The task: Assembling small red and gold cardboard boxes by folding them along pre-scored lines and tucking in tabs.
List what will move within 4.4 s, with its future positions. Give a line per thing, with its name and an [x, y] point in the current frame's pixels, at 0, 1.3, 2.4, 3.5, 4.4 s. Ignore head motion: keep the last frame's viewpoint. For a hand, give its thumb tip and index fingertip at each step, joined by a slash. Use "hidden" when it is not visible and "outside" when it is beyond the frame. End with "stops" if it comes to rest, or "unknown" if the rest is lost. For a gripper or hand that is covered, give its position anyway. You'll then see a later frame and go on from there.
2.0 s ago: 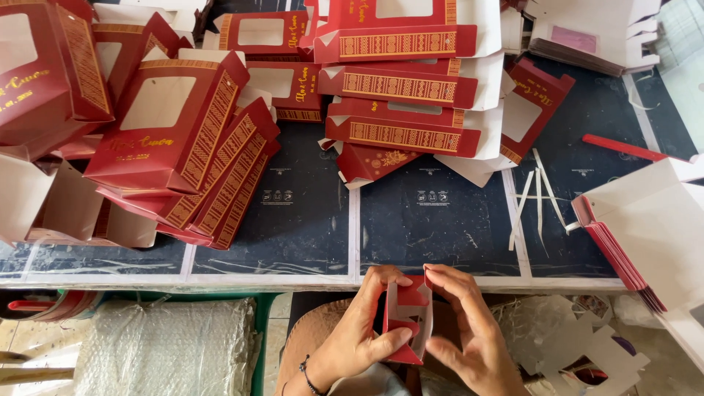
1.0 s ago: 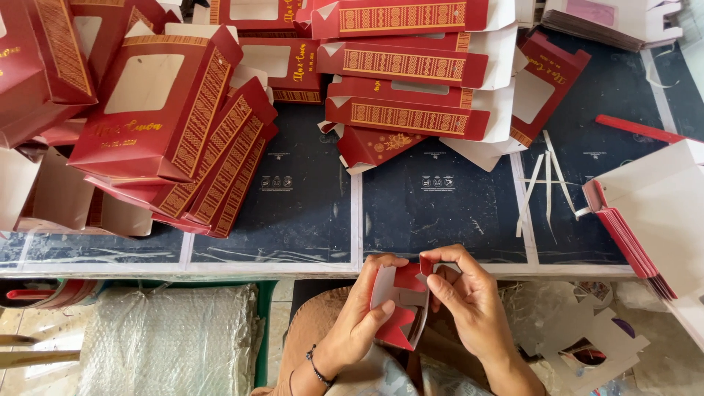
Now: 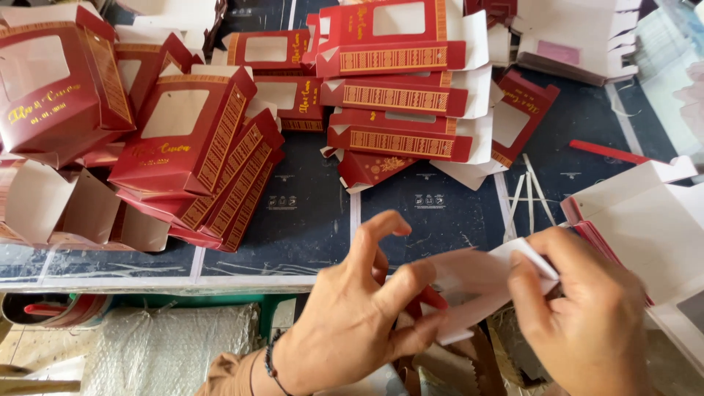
small red and gold cardboard box: [468, 288] [401, 255] [398, 250] [397, 224] [397, 214]
left hand: [436, 310]/[423, 273] [378, 242]/[354, 237] [400, 274]/[407, 202] [337, 194]/[385, 220] [389, 216]/[404, 174]
right hand: [525, 252]/[529, 270] [437, 276]/[441, 267] [411, 259]/[423, 205] [412, 250]/[427, 232] [414, 237]/[426, 236]

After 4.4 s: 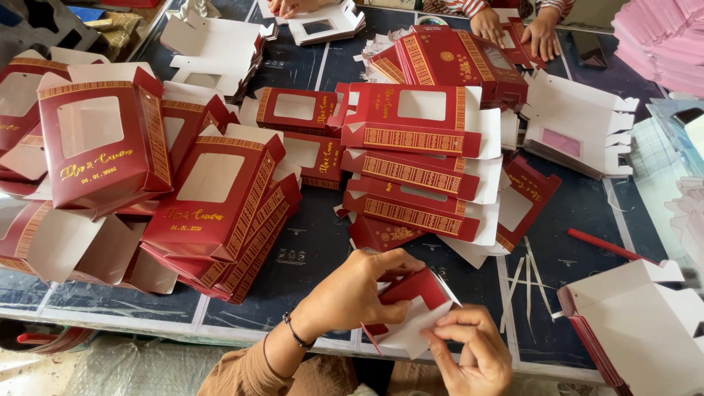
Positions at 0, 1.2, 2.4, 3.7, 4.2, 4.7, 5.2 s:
small red and gold cardboard box: [411, 308] [422, 302] [427, 296] [448, 307] [461, 326] [465, 291] [467, 289]
left hand: [404, 310]/[422, 270] [408, 313]/[431, 268] [421, 295]/[441, 264] [440, 316]/[423, 264] [445, 363]/[452, 307] [459, 326]/[450, 266] [462, 323]/[460, 270]
right hand: [425, 332]/[437, 334] [441, 320]/[432, 291] [447, 298]/[441, 290] [453, 302]/[470, 269] [451, 298]/[469, 285] [483, 325]/[482, 300] [477, 314]/[477, 313]

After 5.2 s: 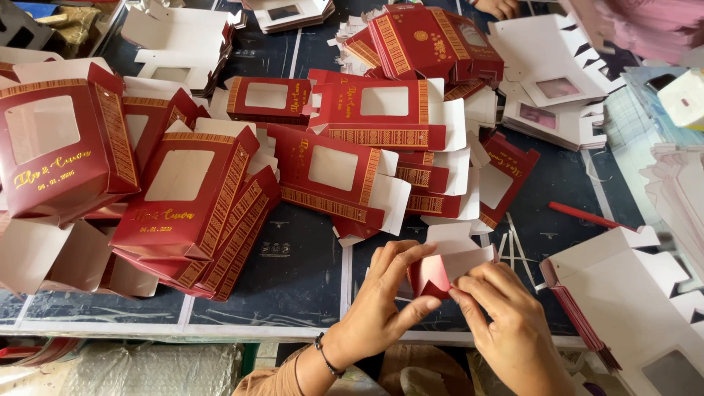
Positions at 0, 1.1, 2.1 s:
small red and gold cardboard box: [442, 267] [425, 266] [410, 261]
left hand: [437, 300]/[434, 248] [429, 268]/[415, 263] [409, 256]/[399, 261]
right hand: [454, 291]/[455, 290] [433, 293]/[456, 245] [414, 297]/[416, 254]

